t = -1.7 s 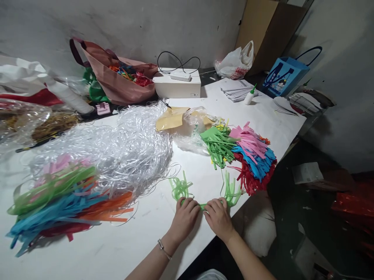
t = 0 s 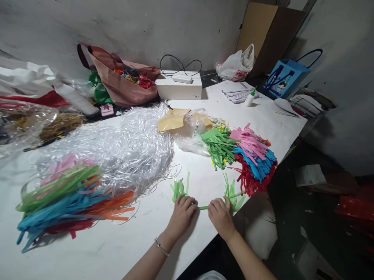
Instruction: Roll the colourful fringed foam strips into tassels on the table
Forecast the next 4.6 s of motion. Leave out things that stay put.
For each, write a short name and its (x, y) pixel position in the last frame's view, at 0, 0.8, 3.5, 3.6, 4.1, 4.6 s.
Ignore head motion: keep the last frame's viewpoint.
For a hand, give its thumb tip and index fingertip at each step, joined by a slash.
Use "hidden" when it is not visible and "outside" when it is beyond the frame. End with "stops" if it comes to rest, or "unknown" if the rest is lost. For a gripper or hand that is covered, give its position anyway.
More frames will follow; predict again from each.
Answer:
light green fringed foam strip: (203, 208) (206, 207) (212, 139) (212, 139) (210, 170) (193, 237)
left hand: (194, 208)/(198, 210) (194, 207)/(201, 208) (193, 131)/(192, 134) (194, 133)/(194, 137) (192, 169)/(196, 168) (185, 228)/(193, 225)
right hand: (209, 207)/(208, 209) (215, 203)/(211, 208) (207, 137)/(203, 141) (205, 136)/(201, 141) (203, 167)/(202, 175) (196, 223)/(193, 232)

